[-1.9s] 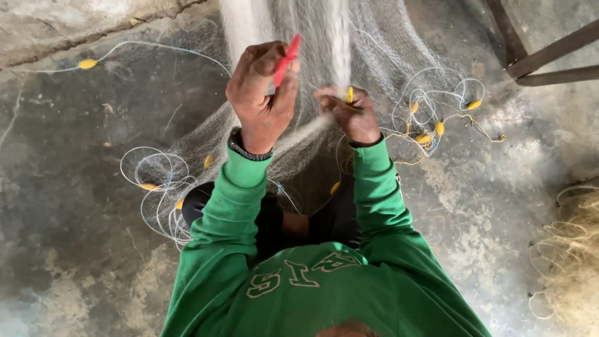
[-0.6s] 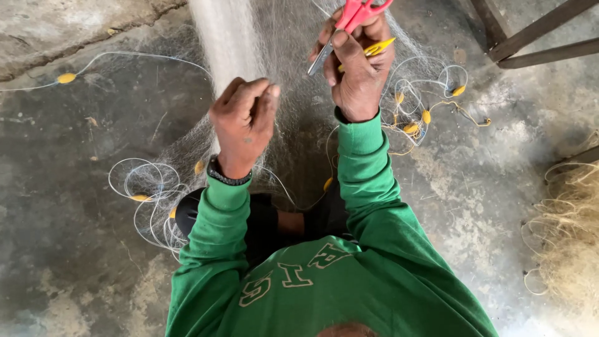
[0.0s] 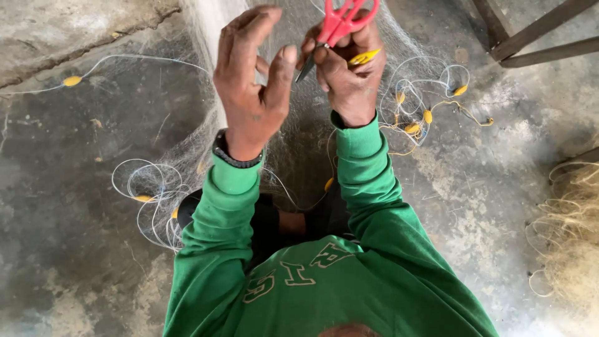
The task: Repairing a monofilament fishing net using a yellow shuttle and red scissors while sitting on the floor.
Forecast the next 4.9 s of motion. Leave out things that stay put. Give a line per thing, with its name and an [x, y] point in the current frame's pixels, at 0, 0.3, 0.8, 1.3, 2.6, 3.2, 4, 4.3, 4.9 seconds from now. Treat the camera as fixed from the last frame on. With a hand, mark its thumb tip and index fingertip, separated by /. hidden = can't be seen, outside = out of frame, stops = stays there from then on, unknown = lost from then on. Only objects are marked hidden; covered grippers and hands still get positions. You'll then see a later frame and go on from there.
red scissors: [333, 30] [340, 29] [321, 27] [329, 20] hidden hidden hidden hidden hidden
yellow netting shuttle: [361, 59] [375, 51] [357, 49] [380, 25] [369, 56] [359, 49] [347, 55] [358, 64] [383, 56]
white monofilament fishing net: [281, 80] [279, 73] [262, 85] [264, 64] [274, 52] [272, 41] [262, 37] [267, 36] [270, 26]
left hand: [285, 52]/[275, 20] [218, 79]/[208, 79] [295, 78]/[282, 46] [297, 81]/[289, 73] [305, 86]/[317, 91] [295, 83]/[304, 85] [262, 78]/[270, 78] [223, 82]/[229, 87] [232, 74]/[236, 83]
right hand: [318, 47]/[323, 42] [327, 43]/[339, 39] [309, 43]/[320, 35] outside/[351, 20] [338, 62]/[331, 51] [322, 41]/[323, 50] [325, 41]/[327, 45] [336, 54]/[339, 58] [352, 52]/[355, 52]

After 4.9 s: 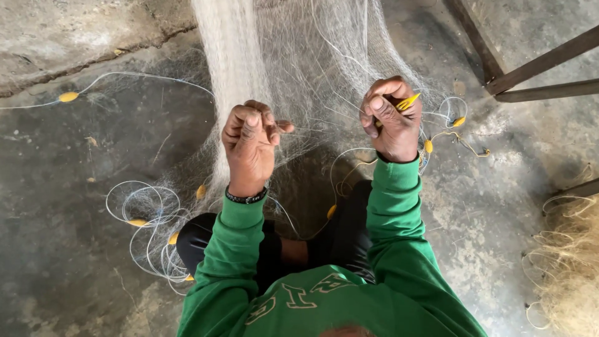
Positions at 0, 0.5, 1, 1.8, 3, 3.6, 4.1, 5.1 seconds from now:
yellow netting shuttle: [405, 104] [398, 102] [383, 105] [414, 94] [387, 95] [386, 93] [378, 90] [361, 94]
white monofilament fishing net: [295, 70] [289, 78] [288, 83] [341, 84] [316, 43] [315, 45] [314, 53] [315, 66]
left hand: [255, 117]/[258, 125] [272, 120]/[269, 127] [275, 117]/[278, 120] [269, 87]/[271, 91] [276, 72]/[269, 76] [308, 84]/[290, 74] [302, 100]/[277, 97] [251, 122]/[234, 144]
right hand: [375, 98]/[376, 97] [363, 99]/[363, 100] [374, 95]/[373, 94] [404, 80]/[394, 90] [378, 87]/[370, 96] [374, 85]/[366, 93] [365, 84]/[362, 87] [371, 79]/[346, 95]

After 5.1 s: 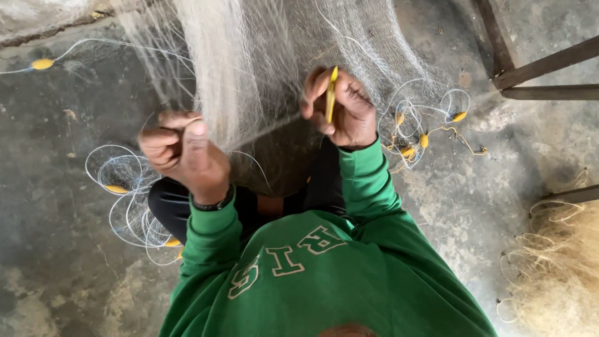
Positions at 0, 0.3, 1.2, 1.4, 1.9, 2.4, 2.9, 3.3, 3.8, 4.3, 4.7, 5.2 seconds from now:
yellow netting shuttle: [331, 94] [337, 78] [265, 131] [269, 126] [327, 69] [328, 69] [290, 132] [406, 90] [286, 125] [282, 126] [279, 121] [292, 118]
white monofilament fishing net: [276, 61] [250, 67] [252, 62] [252, 66] [258, 63] [256, 67] [254, 58] [244, 52] [241, 48] [243, 47] [246, 42] [233, 35]
left hand: [198, 123]/[178, 145] [227, 120]/[207, 152] [278, 137]/[269, 137] [269, 131]/[267, 138] [305, 165]/[276, 123] [279, 136]/[278, 132] [274, 133]/[277, 132] [245, 132]/[236, 121] [259, 128]/[236, 120] [257, 126]/[234, 119] [257, 123]/[233, 116] [254, 117]/[228, 124]
right hand: [343, 79]/[315, 94] [337, 83]/[326, 85] [273, 141]/[255, 114] [275, 141]/[258, 105] [316, 98]/[320, 40] [318, 99]/[320, 49] [276, 139]/[276, 133] [374, 83]/[357, 94] [264, 121]/[267, 125] [261, 122]/[260, 124] [265, 115]/[265, 124] [270, 116]/[272, 123]

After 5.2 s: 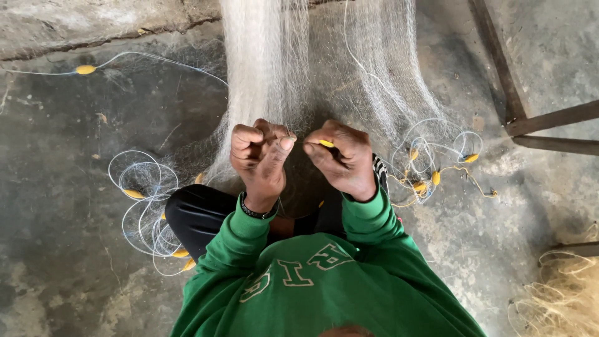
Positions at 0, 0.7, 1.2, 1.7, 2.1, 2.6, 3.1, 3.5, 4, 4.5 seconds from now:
yellow netting shuttle: [326, 143] [345, 147] [339, 144] [319, 140] [286, 133] [276, 138] [305, 151] [287, 144] [294, 186] [351, 243]
white monofilament fishing net: [281, 66] [274, 63] [271, 62] [270, 64] [266, 59] [265, 64] [266, 74] [267, 76] stops
left hand: [289, 138]/[264, 143] [287, 135]/[261, 142] [279, 138]/[253, 146] [281, 139]/[253, 152] [272, 143]/[246, 158] [274, 143]/[249, 156] [263, 142]/[237, 149] [256, 148]/[231, 151] [261, 150]/[234, 153] [256, 148]/[230, 153]
right hand: [306, 139]/[307, 146] [320, 146]/[322, 147] [319, 145]/[318, 147] [323, 145]/[304, 130] [289, 134]/[290, 130] [274, 144]/[276, 124] [312, 151]/[301, 142] [298, 139]/[293, 137] [296, 182]/[282, 176] [355, 238]/[332, 245]

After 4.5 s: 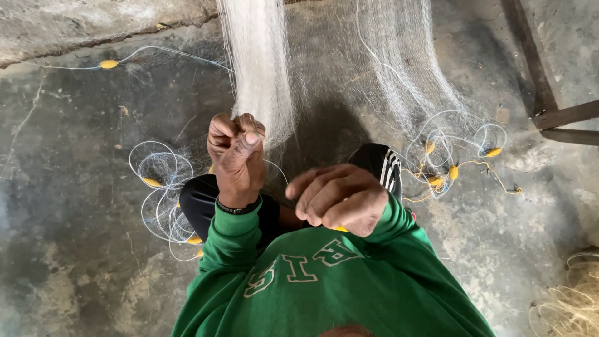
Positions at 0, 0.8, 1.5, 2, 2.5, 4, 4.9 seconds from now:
yellow netting shuttle: [341, 227] [290, 165] [253, 144] [273, 141] [254, 132] [272, 151] [258, 170]
left hand: [257, 136]/[233, 141] [258, 139]/[231, 155] [266, 144]/[239, 159] [241, 134]/[218, 142] [236, 136]/[215, 143] [241, 136]/[222, 141] [242, 138]/[221, 148]
right hand: [344, 222]/[323, 229] [296, 161]/[288, 160] [265, 145]/[255, 135] [286, 132]/[274, 134] [274, 126]/[266, 125] [280, 147]/[279, 149] [257, 163]/[251, 160]

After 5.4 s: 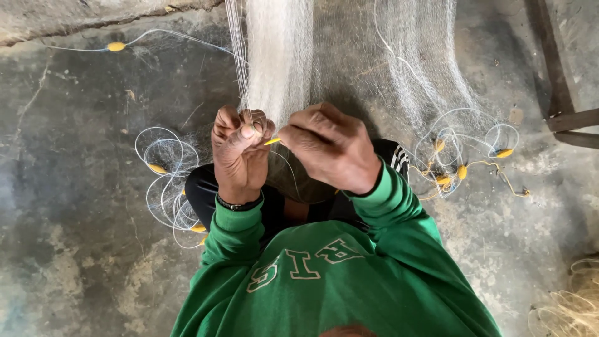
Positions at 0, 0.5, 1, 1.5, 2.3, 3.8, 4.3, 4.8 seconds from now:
yellow netting shuttle: [273, 141] [270, 131] [281, 171] [356, 265] [277, 179] [333, 199] [321, 116] [283, 165]
left hand: [253, 132]/[234, 134] [256, 130]/[230, 143] [259, 128]/[231, 137] [256, 126]/[231, 132] [259, 166]/[244, 152] [240, 131]/[228, 137] [234, 144]/[225, 132] [189, 140]/[177, 141]
right hand: [286, 131]/[286, 138] [291, 125]/[284, 128] [280, 164]/[269, 163] [346, 262]/[344, 271] [282, 192]/[272, 191] [336, 213]/[336, 214] [323, 113]/[322, 109] [279, 172]/[279, 173]

